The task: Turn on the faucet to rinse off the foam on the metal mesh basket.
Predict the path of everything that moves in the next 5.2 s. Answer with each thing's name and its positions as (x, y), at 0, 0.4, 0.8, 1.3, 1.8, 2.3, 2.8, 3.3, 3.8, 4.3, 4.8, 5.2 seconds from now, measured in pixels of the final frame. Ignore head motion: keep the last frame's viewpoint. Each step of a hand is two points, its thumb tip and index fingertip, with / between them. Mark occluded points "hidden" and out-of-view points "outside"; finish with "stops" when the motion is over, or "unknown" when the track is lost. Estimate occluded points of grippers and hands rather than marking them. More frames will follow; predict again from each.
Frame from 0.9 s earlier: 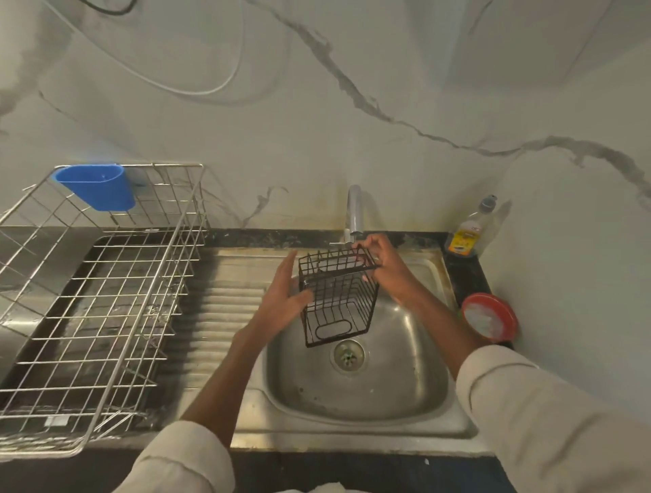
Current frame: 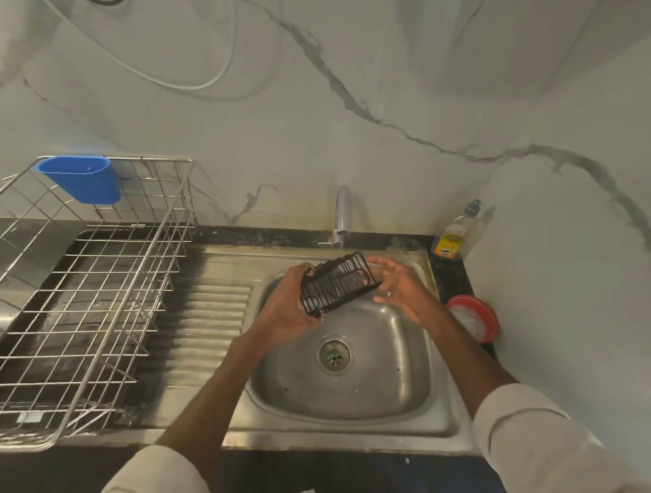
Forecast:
black wire mesh basket: (339, 284) (356, 319) (352, 315) (329, 319) (340, 317) (326, 304) (340, 299) (322, 288) (354, 292) (357, 304) (352, 295) (343, 295)
left hand: (325, 321)/(314, 268) (330, 362)/(344, 301) (307, 342)/(306, 291) (310, 292)/(300, 298) (320, 311)/(308, 279) (300, 313)/(301, 269) (301, 286)/(312, 267) (290, 293)/(289, 271) (302, 234)/(309, 257) (334, 223)/(343, 232) (297, 293)/(302, 301) (304, 292)/(299, 289)
right hand: (375, 282)/(366, 267) (370, 286)/(366, 307) (373, 299)/(377, 311) (346, 309)/(348, 293) (360, 332)/(373, 286) (342, 326)/(358, 275) (354, 305)/(358, 265) (342, 285)/(331, 244) (373, 311)/(383, 274) (376, 322)/(389, 286) (379, 320)/(383, 313) (373, 315)/(372, 316)

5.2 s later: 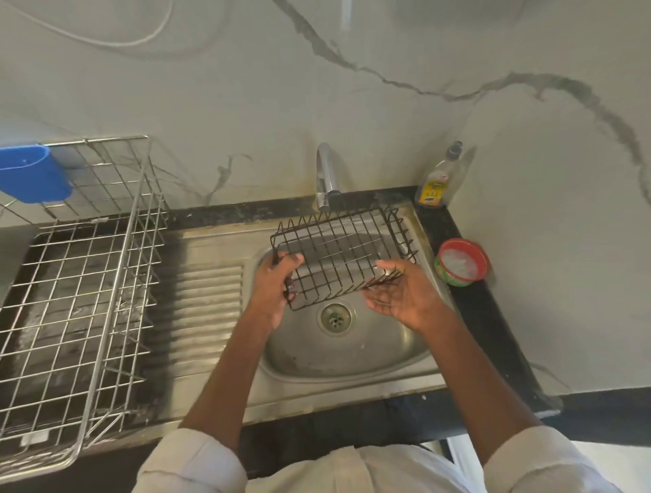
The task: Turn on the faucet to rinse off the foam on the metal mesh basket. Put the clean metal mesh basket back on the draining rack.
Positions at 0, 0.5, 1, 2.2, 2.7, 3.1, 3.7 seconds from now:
black wire mesh basket: (343, 257) (341, 254) (348, 264) (328, 274) (345, 266) (328, 280) outside
left hand: (304, 260)/(297, 259) (283, 254)/(283, 246) (291, 260)/(286, 245) (280, 275)/(273, 256) (301, 304)/(285, 293) (304, 247)/(293, 238) outside
right hand: (376, 271)/(373, 273) (392, 221)/(392, 219) (400, 229)/(401, 223) (389, 252)/(395, 243) (377, 266)/(405, 266) (372, 248)/(384, 243) outside/(81, 184)

